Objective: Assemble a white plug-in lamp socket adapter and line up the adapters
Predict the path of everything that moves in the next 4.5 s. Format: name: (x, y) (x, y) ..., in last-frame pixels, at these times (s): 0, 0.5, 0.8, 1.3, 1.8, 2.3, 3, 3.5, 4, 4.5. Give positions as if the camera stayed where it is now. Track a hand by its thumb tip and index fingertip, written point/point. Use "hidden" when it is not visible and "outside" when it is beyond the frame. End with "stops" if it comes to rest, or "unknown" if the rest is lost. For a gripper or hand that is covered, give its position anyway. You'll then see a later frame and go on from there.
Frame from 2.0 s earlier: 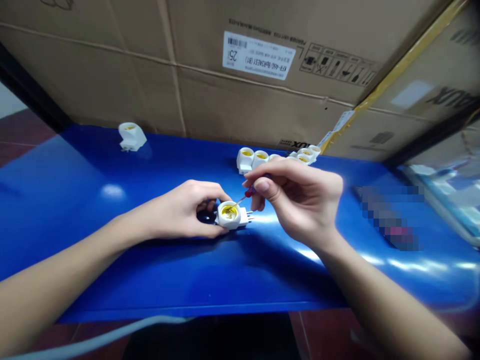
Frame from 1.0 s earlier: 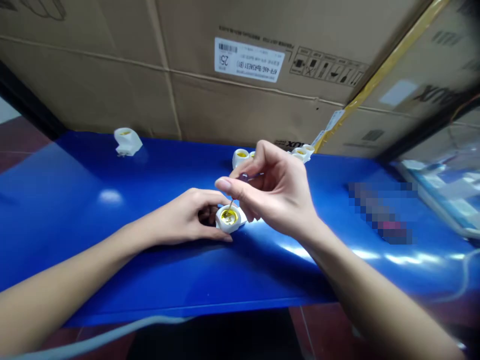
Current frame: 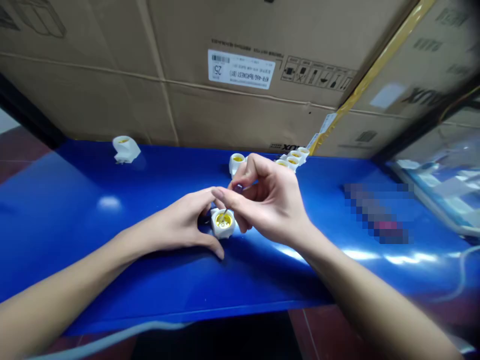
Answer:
small screwdriver with purple-red handle: (234, 193) (222, 200) (213, 209) (209, 205) (238, 189) hidden hidden hidden (262, 185) (251, 187)
white lamp socket adapter: (223, 222) (219, 227) (217, 227) (213, 224) (213, 209) (214, 195) (220, 205) (220, 205) (228, 211) (228, 211)
left hand: (227, 249)/(232, 215) (230, 247)/(228, 232) (229, 244)/(224, 239) (229, 243)/(227, 239) unknown
right hand: (209, 201)/(246, 192) (201, 222)/(229, 201) (200, 217)/(207, 204) (201, 217)/(198, 196) (242, 168)/(254, 166) (246, 199)/(246, 200) (228, 203)/(231, 207) (224, 207)/(236, 200) (292, 126)/(270, 147) (273, 142)/(257, 158)

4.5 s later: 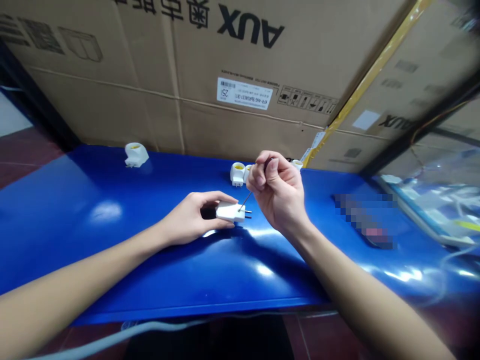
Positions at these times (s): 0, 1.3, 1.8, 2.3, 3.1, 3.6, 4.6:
right hand: (272, 149)/(258, 162) (278, 144)/(267, 160) (287, 141)/(273, 158) (286, 140)/(273, 158) (283, 147)/(268, 163) (274, 153)/(257, 164) (263, 161)/(261, 168)

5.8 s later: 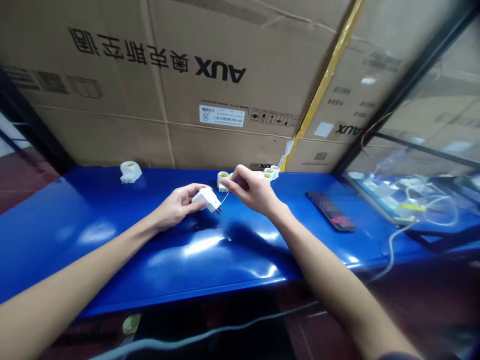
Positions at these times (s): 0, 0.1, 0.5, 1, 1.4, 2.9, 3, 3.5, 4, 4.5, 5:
small screwdriver with purple-red handle: (232, 188) (233, 175) (217, 187) (212, 199) (212, 204) (208, 201) (207, 203) (209, 198) (209, 197) (211, 202) (242, 171)
white lamp socket adapter: (207, 199) (196, 189) (183, 187) (187, 192) (188, 194) (187, 186) (186, 188) (186, 185) (186, 183) (188, 184) (198, 189)
left hand: (210, 201)/(212, 190) (199, 189)/(203, 178) (184, 176)/(190, 181) (189, 180)/(197, 190) (194, 180)/(199, 195) (200, 174)/(193, 181) (199, 175)/(192, 181) (198, 173)/(189, 176) (198, 173)/(188, 174) (197, 175)/(189, 174) (211, 192)/(199, 187)
right hand: (222, 181)/(237, 187) (229, 168)/(245, 176) (219, 192)/(216, 192) (214, 204)/(210, 204) (214, 209)/(212, 212) (205, 202)/(210, 210) (203, 203)/(210, 213) (206, 199)/(212, 207) (205, 200)/(207, 208) (205, 198)/(207, 209) (239, 178)/(232, 171)

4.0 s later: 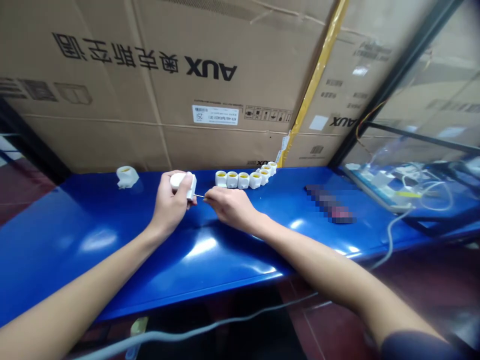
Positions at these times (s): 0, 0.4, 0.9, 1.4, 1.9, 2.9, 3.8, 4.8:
small screwdriver with purple-red handle: (208, 197) (210, 202) (239, 169) (280, 163) (262, 172) (207, 199) hidden hidden
white lamp socket adapter: (184, 184) (185, 186) (196, 189) (210, 184) (202, 184) (168, 206) (195, 236) (189, 215)
white lamp socket adapter: (221, 179) (221, 179) (221, 179) (221, 179) (216, 182) (184, 205) (211, 235) (203, 212)
white lamp socket adapter: (233, 180) (233, 180) (233, 180) (233, 180) (233, 180) (233, 180) (222, 188) (218, 202)
white lamp socket adapter: (244, 180) (244, 180) (244, 180) (244, 180) (244, 180) (244, 180) (230, 197) (236, 204)
white lamp socket adapter: (266, 170) (266, 170) (266, 170) (266, 170) (257, 173) stops
white lamp socket adapter: (271, 167) (271, 167) (271, 167) (273, 167) (270, 168) (263, 171) stops
left hand: (194, 174)/(185, 176) (194, 176)/(186, 175) (209, 192)/(197, 188) (223, 184)/(219, 169) (215, 184)/(212, 177) (181, 209)/(183, 199) (208, 240)/(203, 223) (204, 215)/(198, 204)
right hand: (204, 201)/(206, 208) (203, 198)/(206, 209) (236, 176)/(229, 170) (276, 166)/(271, 163) (260, 168)/(264, 174) (202, 196)/(206, 195) (226, 184)/(225, 193) (224, 183)/(224, 190)

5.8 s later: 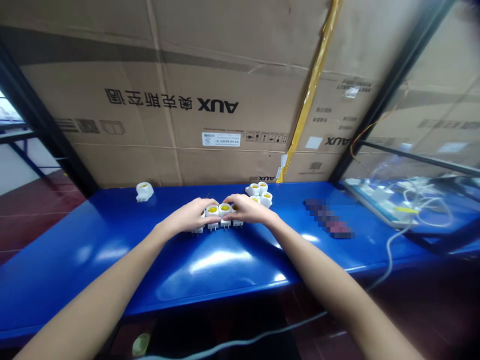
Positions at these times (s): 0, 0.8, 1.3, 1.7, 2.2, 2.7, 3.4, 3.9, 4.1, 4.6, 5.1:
white lamp socket adapter: (212, 216) (215, 227) stops
white lamp socket adapter: (255, 201) (249, 205) (252, 218) (248, 221) (254, 223) stops
white lamp socket adapter: (266, 200) hidden hidden hidden (266, 201) (254, 200) (232, 203) (214, 206) (212, 207) (204, 210) (201, 211)
white lamp socket adapter: (253, 190) (253, 190) (253, 190) (253, 190) (253, 190) (253, 190) (253, 190) (228, 204) (223, 203) (217, 206) (214, 208)
white lamp socket adapter: (263, 188) (263, 188) (263, 188) (263, 188) hidden hidden (253, 190) (239, 203) (235, 204) (228, 208) (225, 209)
left hand: (222, 219)/(220, 210) (206, 231)/(206, 218) (209, 227)/(205, 219) (208, 230)/(204, 221) (208, 231)/(204, 221) (213, 200)/(213, 204) (216, 190)/(225, 195) (219, 204)/(220, 204) (221, 207)/(218, 207) (216, 207)/(209, 210) (206, 222)/(212, 210)
right hand: (223, 220)/(221, 209) (252, 207)/(244, 201) (242, 211)/(252, 209) (239, 213)/(246, 216) (256, 182)/(258, 192) (249, 199)/(252, 195) (259, 192)/(252, 189) (230, 191)/(231, 203) (225, 191)/(224, 203) (220, 199)/(218, 208) (214, 217)/(211, 211)

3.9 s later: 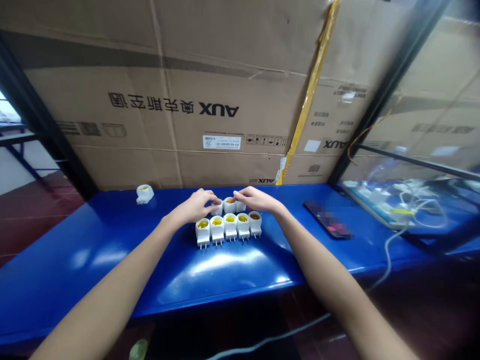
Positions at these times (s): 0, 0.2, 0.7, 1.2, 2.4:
white lamp socket adapter: (216, 208) (214, 209) (206, 212) (203, 213) (215, 211)
white lamp socket adapter: (229, 206) (225, 206) (218, 208) (215, 210) (228, 212)
white lamp socket adapter: (240, 205) (236, 207) (230, 210) (227, 211) (241, 215)
left hand: (220, 207)/(221, 207) (222, 209)/(219, 209) (217, 210)/(211, 212) (208, 224)/(214, 213) (227, 231)/(221, 211)
right hand: (231, 193)/(232, 205) (226, 193)/(225, 206) (221, 201)/(219, 210) (216, 219)/(213, 213) (242, 227)/(239, 216)

